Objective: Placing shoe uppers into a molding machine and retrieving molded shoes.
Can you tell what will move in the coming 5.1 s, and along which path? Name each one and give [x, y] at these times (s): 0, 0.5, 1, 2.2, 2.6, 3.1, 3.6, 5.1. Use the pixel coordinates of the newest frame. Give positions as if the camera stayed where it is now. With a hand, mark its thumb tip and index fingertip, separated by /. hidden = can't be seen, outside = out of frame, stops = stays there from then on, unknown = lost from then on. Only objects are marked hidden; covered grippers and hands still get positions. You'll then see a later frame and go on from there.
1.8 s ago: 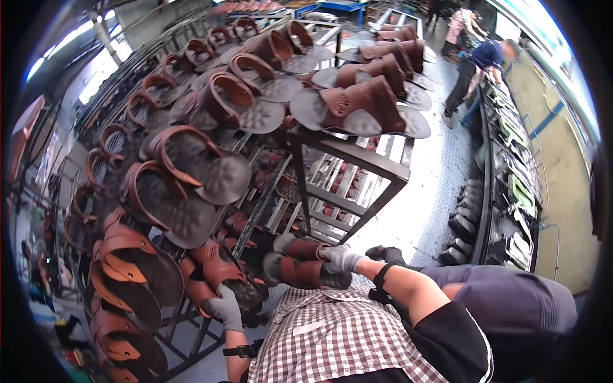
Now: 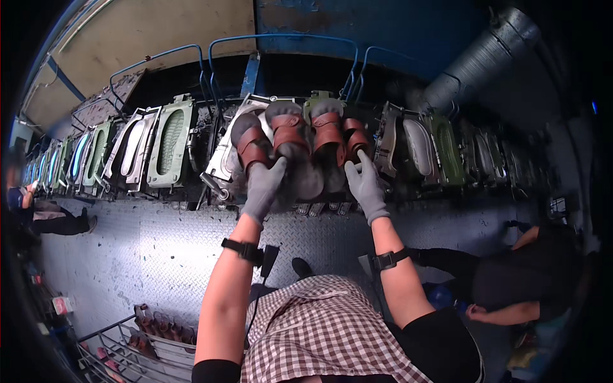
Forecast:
brown sandal upper with blue underside: [251, 148] [202, 171] [151, 138] [116, 147] [119, 151] [127, 140] [130, 131] [130, 131]
brown sandal upper with blue underside: [290, 144] [288, 131] [288, 131] [288, 131] [288, 131] [288, 131] [288, 131] [252, 151]
left hand: [279, 164]/[270, 163] [216, 185]/[224, 175] [121, 183]/[134, 177] [121, 167]/[134, 168] [132, 146]/[142, 139] [140, 132]/[144, 127] [151, 145]/[153, 131] [259, 138]/[261, 145]
right hand: [347, 166]/[357, 156] [238, 217]/[243, 199] [189, 159]/[195, 148] [120, 185]/[127, 176] [137, 168]/[151, 166] [145, 149]/[153, 136] [295, 165]/[318, 172] [263, 163]/[278, 156]

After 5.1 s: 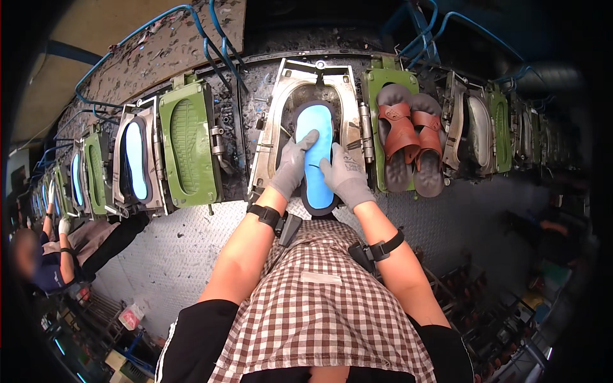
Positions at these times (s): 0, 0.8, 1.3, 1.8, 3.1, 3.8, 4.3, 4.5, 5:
brown sandal upper with blue underside: [315, 156] [330, 136] [339, 123] stops
brown sandal upper with blue underside: [397, 134] [397, 134] [397, 134] [466, 130] [473, 139] [487, 141] [492, 118] [492, 122] [497, 136]
brown sandal upper with blue underside: [427, 143] [427, 143] [414, 140] [518, 137] stops
hinged metal mold frame with locking handle: [454, 124] [454, 124] [454, 124] [454, 124] [454, 124] [454, 124] [454, 124] [454, 124] [468, 135]
left hand: [314, 132]/[310, 132] [314, 147]/[319, 128] [369, 174]/[355, 135] [454, 136]/[450, 106] [450, 147]/[454, 151] [486, 126]/[470, 109] [478, 137]/[466, 121] [481, 165]/[478, 144] [464, 193]/[470, 190]
right hand: [322, 160]/[334, 147] [377, 149]/[377, 134] [435, 161]/[441, 148] [494, 158]/[494, 145] [475, 174]/[473, 165] [481, 147]/[482, 135] [486, 131]/[482, 126] [469, 123]/[463, 122] [474, 113]/[472, 109]

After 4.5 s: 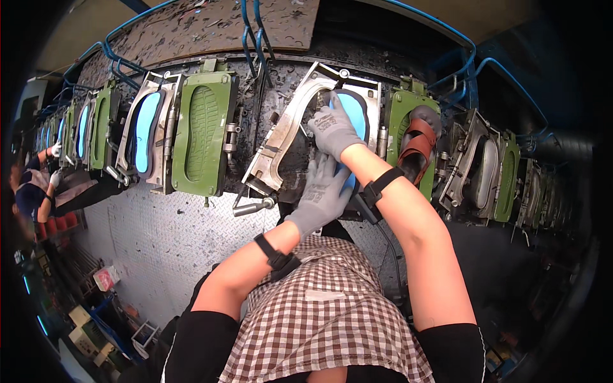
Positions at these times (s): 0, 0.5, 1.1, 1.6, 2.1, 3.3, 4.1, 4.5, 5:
brown sandal upper with blue underside: [351, 129] [341, 147] stops
hinged metal mold frame with locking handle: [283, 134] [302, 147] [309, 154] [311, 165] [305, 160] [310, 157] [303, 144] stops
left hand: [343, 191]/[343, 162] [294, 221]/[308, 219] [326, 233]/[319, 226] [328, 233]/[324, 235] [337, 212]/[336, 215] [338, 234]/[335, 232] [316, 206]/[323, 203] [280, 153]/[270, 148] [284, 115]/[298, 123]
right hand: [325, 133]/[321, 132] [327, 118]/[321, 112] [324, 170]/[321, 148] [324, 188]/[318, 163] [321, 186]/[314, 161] [327, 124]/[334, 98] [305, 188]/[298, 166] [328, 98]/[331, 81] [322, 100]/[325, 83]

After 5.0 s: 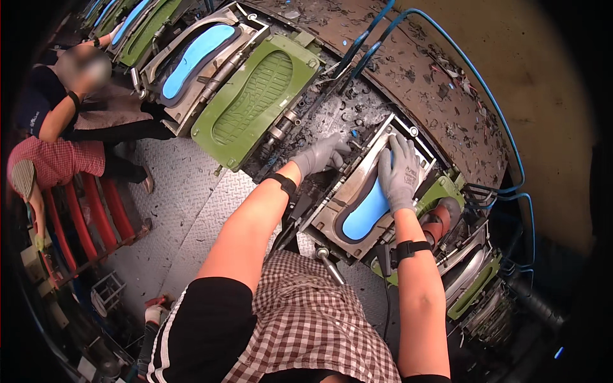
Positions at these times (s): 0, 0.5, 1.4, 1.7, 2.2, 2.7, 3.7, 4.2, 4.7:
brown sandal upper with blue underside: [438, 223] [439, 229] [475, 275] [492, 254] [482, 239] [451, 254] [453, 259] hidden hidden
silver metal shoe last: [472, 282] [472, 282] [462, 272] [459, 277] [455, 287] hidden hidden hidden hidden
left hand: [337, 140]/[343, 152] [402, 231]/[411, 205] [467, 262]/[461, 252] [452, 265]/[450, 254] [451, 273]/[448, 260] [425, 294]/[422, 286] [460, 261]/[457, 240] [471, 328]/[475, 320] [454, 377]/[455, 374]
right hand: [383, 150]/[392, 135] [434, 224]/[450, 210] [473, 293]/[481, 288] [480, 269]/[485, 264] [470, 259]/[474, 253] [433, 282]/[436, 274] [455, 278]/[460, 268] [438, 353]/[441, 349] outside

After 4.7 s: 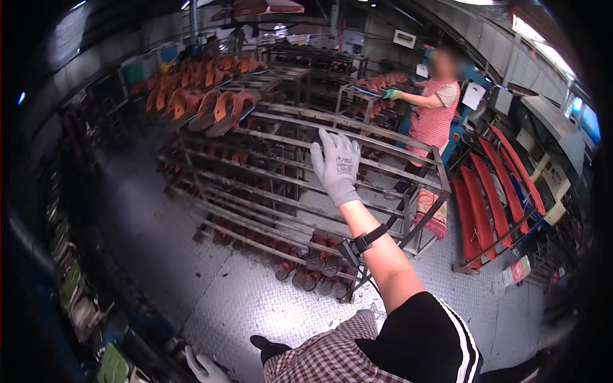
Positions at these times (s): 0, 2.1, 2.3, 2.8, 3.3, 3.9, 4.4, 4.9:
brown sandal upper with blue underside: hidden [205, 85] [207, 85] [201, 84] [204, 75] [101, 155] [83, 281] [66, 257]
brown sandal upper with blue underside: hidden [206, 101] [209, 103] [205, 101] [208, 92] [101, 149] [81, 258] [66, 240]
brown sandal upper: hidden [216, 90] [217, 85] [215, 81] [221, 78] [176, 101] [96, 220] [81, 202]
brown sandal upper: hidden [240, 77] [240, 72] [239, 67] [246, 64] [163, 116] [86, 204] [75, 188]
left hand: [199, 356]/[188, 348] [203, 100]/[202, 98] [202, 98]/[202, 99] [197, 98]/[199, 99] [199, 92]/[201, 86] [109, 160]/[102, 147] [89, 270]/[90, 276] [70, 251]/[71, 255]
right hand: [313, 151]/[319, 138] [241, 99]/[251, 96] [239, 93]/[249, 89] [233, 92]/[242, 89] [238, 92]/[247, 87] [190, 127]/[194, 123] [99, 208]/[99, 208] [84, 194]/[86, 194]

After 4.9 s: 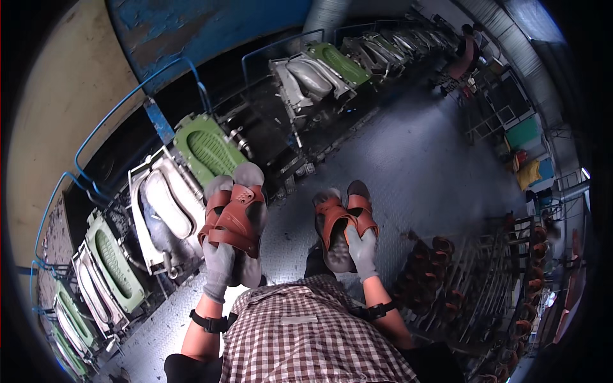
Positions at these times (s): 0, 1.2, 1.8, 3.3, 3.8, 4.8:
brown sandal upper with blue underside: [217, 213] [380, 53] [376, 35] [319, 76] [314, 63] [329, 53]
brown sandal upper with blue underside: [245, 218] [386, 66] [384, 39] stops
brown sandal upper: [332, 228] [413, 81] [389, 40] stops
brown sandal upper: [360, 212] [424, 78] [397, 42] stops
left hand: [228, 232]/[225, 223] [377, 69]/[374, 69] [377, 46]/[367, 47] [305, 85]/[295, 92] [305, 67]/[285, 71] [384, 59]/[373, 59]
right hand: [351, 226]/[353, 221] [419, 85]/[419, 88] [398, 52]/[396, 51] [320, 89]/[315, 83] [318, 79]/[313, 71] [396, 48]/[394, 48]

